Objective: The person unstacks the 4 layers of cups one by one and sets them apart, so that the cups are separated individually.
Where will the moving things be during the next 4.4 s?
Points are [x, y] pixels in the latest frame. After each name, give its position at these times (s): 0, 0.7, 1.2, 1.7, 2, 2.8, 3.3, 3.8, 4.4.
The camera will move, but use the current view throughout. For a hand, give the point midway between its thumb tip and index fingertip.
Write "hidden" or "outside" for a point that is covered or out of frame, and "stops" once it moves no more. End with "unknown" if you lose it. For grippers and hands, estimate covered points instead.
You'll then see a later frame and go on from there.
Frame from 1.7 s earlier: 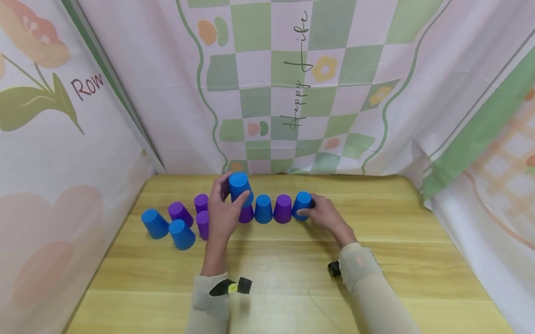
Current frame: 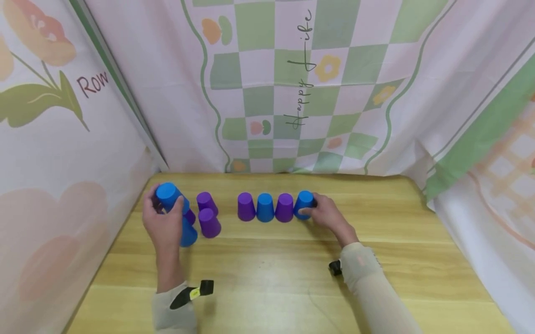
blue plastic cup: [171, 198] [147, 209] [140, 222] [150, 233] [154, 235] stops
left hand: [181, 191] [157, 200] [150, 213] [160, 226] [163, 230] [164, 231] [162, 229] [155, 217] [179, 196]

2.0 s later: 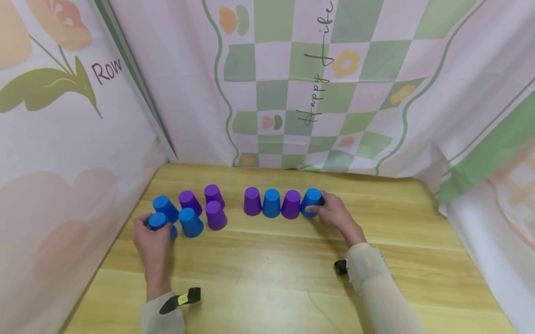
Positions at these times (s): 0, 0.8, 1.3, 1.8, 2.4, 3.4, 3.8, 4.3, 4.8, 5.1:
left hand: [170, 221] [171, 222] [169, 220] [163, 208] [187, 189] [259, 186] [263, 192] stops

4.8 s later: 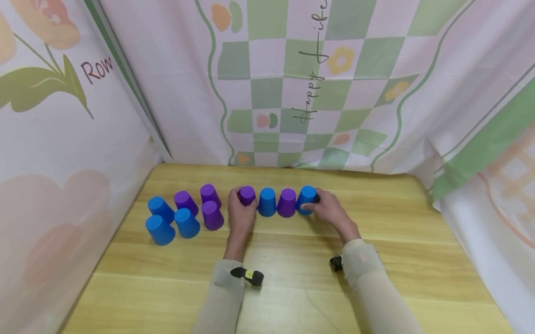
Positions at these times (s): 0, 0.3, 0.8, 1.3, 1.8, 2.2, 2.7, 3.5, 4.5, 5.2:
purple plastic cup: [247, 197] [246, 196] [242, 192] [240, 193] [241, 197] [240, 204] [238, 216] [219, 227] [179, 242] [158, 249]
left hand: [260, 194] [259, 193] [255, 190] [253, 190] [255, 193] [255, 200] [252, 212] [233, 223] [192, 237] [171, 242]

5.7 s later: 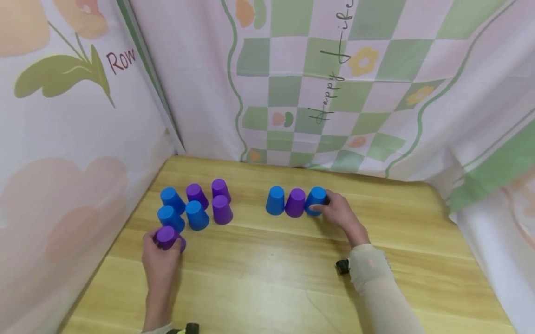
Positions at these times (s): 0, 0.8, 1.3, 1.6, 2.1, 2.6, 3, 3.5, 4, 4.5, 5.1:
left hand: [180, 235] [180, 237] [177, 234] [172, 230] [200, 214] [264, 204] [280, 194] [289, 195] [290, 198] [288, 200] [284, 198]

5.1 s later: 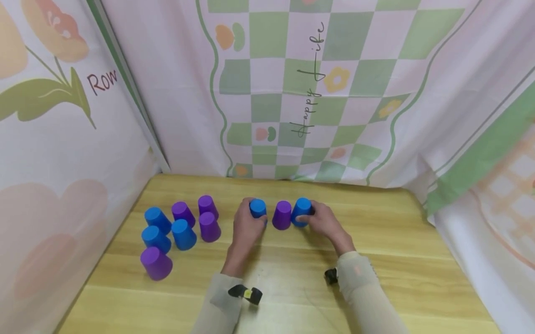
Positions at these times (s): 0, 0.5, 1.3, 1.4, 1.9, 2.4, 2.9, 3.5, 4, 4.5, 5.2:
blue plastic cup: [257, 210] [255, 209] [246, 213] [245, 214] [238, 221] [230, 231] [218, 237] [200, 244] [187, 248] stops
left hand: [271, 209] [268, 208] [260, 210] [259, 211] [252, 214] [244, 225] [233, 231] [214, 239] [200, 243] [197, 245] [194, 239]

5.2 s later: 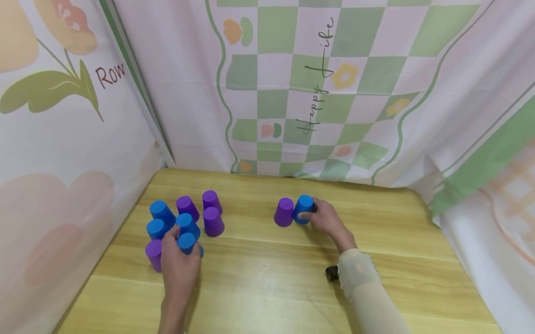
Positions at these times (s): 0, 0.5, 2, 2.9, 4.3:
purple plastic cup: [283, 212] [283, 212] [286, 208] [284, 205] [261, 210]
left hand: [199, 234] [214, 222] [299, 203] [298, 201] [275, 206]

